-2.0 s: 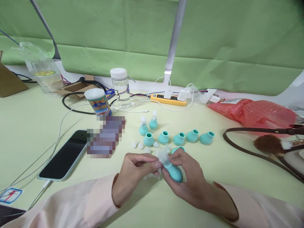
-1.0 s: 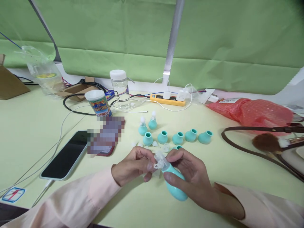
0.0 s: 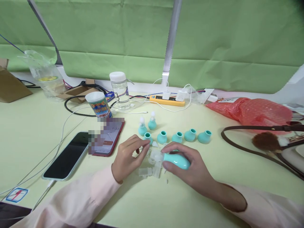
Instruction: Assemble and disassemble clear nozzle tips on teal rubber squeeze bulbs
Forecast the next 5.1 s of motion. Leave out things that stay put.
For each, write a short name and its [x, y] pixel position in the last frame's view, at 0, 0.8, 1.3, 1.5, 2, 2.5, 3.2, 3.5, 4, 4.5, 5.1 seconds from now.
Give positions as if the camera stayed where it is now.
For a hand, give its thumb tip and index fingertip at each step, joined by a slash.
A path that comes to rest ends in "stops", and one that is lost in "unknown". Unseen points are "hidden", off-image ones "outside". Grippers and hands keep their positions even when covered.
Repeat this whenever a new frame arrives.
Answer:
teal rubber bulb: [177, 161] [170, 176] [186, 115] [175, 119] [173, 122] [172, 127] stops
teal rubber bulb: [152, 125] [152, 125] [152, 125] [152, 125] [152, 125] [156, 108] [182, 168] [179, 168] [176, 182] [176, 164] [174, 163]
clear plastic nozzle body: [157, 156] [152, 175] [145, 148] [146, 148] hidden hidden hidden hidden hidden hidden hidden
clear plastic nozzle body: [152, 118] [152, 118] [152, 118] [152, 118] [152, 118] [163, 103] [169, 165] [166, 163] [161, 178] [159, 157] [157, 157]
white conical nozzle tip: [153, 114] [153, 114] [153, 114] [153, 114] [153, 114] [155, 129] [159, 162] [157, 162] [147, 169] [148, 149] hidden
left hand: [147, 147]/[152, 146] [153, 153]/[148, 176] [152, 150]/[148, 147] [150, 151]/[151, 146] [150, 152]/[153, 144] [151, 153]/[155, 144] [149, 153]/[156, 151] [146, 154]/[154, 149] [151, 153]/[143, 176] [148, 153]/[151, 145] [155, 161]/[161, 153]
right hand: [164, 163]/[165, 155] [158, 187]/[158, 174] [179, 116]/[178, 112] [175, 117]/[174, 114] [158, 121]/[154, 105] [162, 106]/[157, 102] [171, 170]/[163, 159] [167, 170]/[163, 164] [163, 182]/[164, 181] [170, 167]/[162, 156] [164, 163]/[163, 161]

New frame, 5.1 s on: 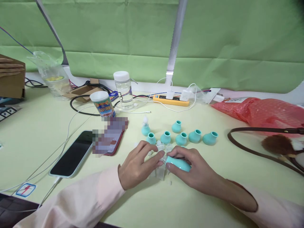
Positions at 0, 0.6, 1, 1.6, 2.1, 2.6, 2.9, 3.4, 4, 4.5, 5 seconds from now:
teal rubber bulb: [179, 165] [179, 164] [180, 166] [184, 159] [175, 172] [178, 187] [187, 172] [195, 152] [197, 163] [195, 160] [198, 155]
teal rubber bulb: [145, 130] [145, 130] [145, 130] [145, 130] [145, 130] [145, 130] [145, 130] [145, 130] [145, 130] [145, 130] [144, 123]
clear plastic nozzle body: [161, 158] [162, 157] [162, 159] [164, 152] [157, 167] [158, 184] [160, 184] [142, 136] [140, 136] hidden hidden
clear plastic nozzle body: [145, 124] [145, 124] [145, 124] [145, 124] [145, 124] [145, 124] [145, 124] [145, 124] [145, 124] [145, 124] [137, 116]
white conical nozzle tip: [145, 119] [145, 119] [145, 119] [145, 119] [145, 119] [145, 119] [145, 119] [145, 119] [145, 119] [145, 119] [133, 112]
left hand: [159, 162]/[165, 154] [155, 163]/[161, 161] [157, 162]/[160, 164] [152, 147]/[154, 149] [163, 169]/[161, 165] [170, 191]/[157, 193] [161, 178]/[152, 187] [145, 139]/[145, 135] [142, 139]/[144, 132] [145, 134]/[146, 123] [144, 130]/[144, 114]
right hand: [168, 164]/[167, 162] [169, 164]/[170, 164] [171, 165]/[171, 164] [173, 160]/[173, 152] [169, 175]/[164, 166] [167, 197]/[168, 193] [175, 192]/[171, 182] [198, 154]/[192, 149] [205, 160]/[199, 162] [202, 156]/[198, 158] [197, 157]/[189, 147]

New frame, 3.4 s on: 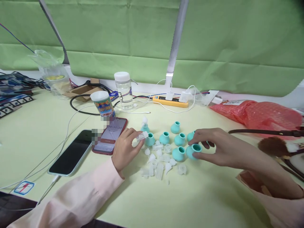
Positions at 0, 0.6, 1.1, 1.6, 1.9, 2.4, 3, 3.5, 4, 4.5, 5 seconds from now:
teal rubber bulb: [193, 151] [195, 163] [192, 160] stops
teal rubber bulb: [145, 129] [145, 129] [145, 129] [144, 123] [167, 162] [182, 173] [195, 154] [180, 163] [177, 165] [174, 164] [176, 169]
clear plastic nozzle body: [145, 124] [145, 124] [145, 124] [137, 116] [153, 137] [161, 166] [173, 147] [163, 152] [163, 153] [161, 153] [160, 157]
white conical nozzle tip: [145, 120] [145, 120] [145, 120] [133, 112] [148, 129] [150, 164] [153, 148] hidden hidden hidden hidden
left hand: [144, 139]/[144, 135] [141, 139]/[143, 132] [144, 134]/[145, 123] [143, 129]/[144, 114] [160, 168]/[156, 137] [155, 163]/[158, 158] [155, 152]/[154, 145] [161, 164]/[159, 160] [158, 156]/[155, 164] [156, 156]/[154, 158] [156, 163]/[152, 164]
right hand: [195, 154]/[189, 149] [202, 160]/[197, 162] [199, 156]/[195, 159] [194, 157]/[187, 147] [179, 169]/[177, 137] [176, 174]/[167, 162] [179, 156]/[183, 147] [171, 163]/[174, 158] [169, 164]/[172, 161] [169, 165]/[169, 162] [168, 169]/[172, 164]

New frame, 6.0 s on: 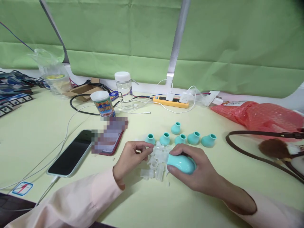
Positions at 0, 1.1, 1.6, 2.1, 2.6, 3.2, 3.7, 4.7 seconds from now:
teal rubber bulb: [181, 164] [196, 144] [216, 141] [207, 155] [203, 148] [201, 147] stops
clear plastic nozzle body: [161, 156] [145, 150] [148, 152] [148, 151] hidden hidden hidden hidden
left hand: [153, 148]/[155, 149] [152, 150]/[146, 151] [155, 155]/[149, 151] [153, 153]/[150, 148] [154, 154]/[152, 152] [159, 178]/[153, 166] [157, 162]/[158, 155] [159, 165]/[163, 160]
right hand: [171, 166]/[174, 157] [195, 145]/[197, 133] [220, 141]/[227, 145] [212, 153]/[211, 152] [206, 151]/[207, 145] [202, 151]/[206, 141] [209, 159]/[216, 155] [179, 178]/[167, 167]

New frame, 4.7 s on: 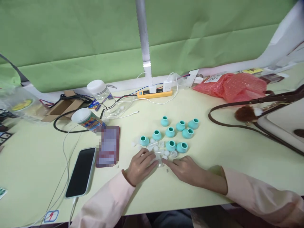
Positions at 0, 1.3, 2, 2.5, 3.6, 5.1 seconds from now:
clear plastic nozzle body: [160, 162] [160, 164] [164, 172] [163, 169] stops
left hand: [156, 162]/[158, 159] [154, 162]/[156, 161] [111, 168]/[118, 166] [121, 163]/[125, 165] [160, 168]/[160, 166] [160, 168]/[163, 167]
right hand: [174, 166]/[163, 160] [166, 163]/[163, 163] [170, 172]/[169, 176] [168, 171]/[169, 174] [165, 166]/[171, 172] [167, 166]/[172, 173]

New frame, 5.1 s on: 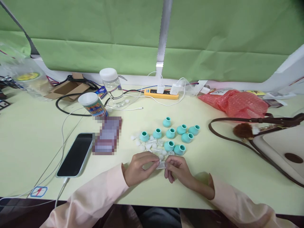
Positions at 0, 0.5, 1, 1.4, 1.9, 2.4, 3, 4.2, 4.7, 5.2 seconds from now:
teal rubber bulb: [180, 149] [180, 149] [180, 149] [180, 149] [180, 149] [180, 149] [180, 149] [182, 150] [177, 169] [170, 159]
clear plastic nozzle body: [161, 165] [162, 164] [161, 165] [162, 166] [161, 165] [161, 166] [155, 160] [151, 153] [158, 160] [157, 158]
left hand: [158, 163]/[161, 162] [158, 166]/[161, 164] [159, 164]/[162, 164] [158, 165]/[162, 165] [161, 171]/[165, 164] [161, 171]/[163, 165] [156, 163]/[157, 157] [154, 158]/[152, 151] [158, 165]/[157, 157] [158, 163]/[156, 156]
right hand: [164, 163]/[167, 171] [164, 163]/[168, 171] [164, 164]/[167, 171] [164, 164]/[167, 171] [164, 162]/[168, 170] [164, 164]/[166, 171] [181, 159]/[186, 158] [182, 151]/[184, 147] [167, 169]/[169, 163] [168, 157]/[165, 155]

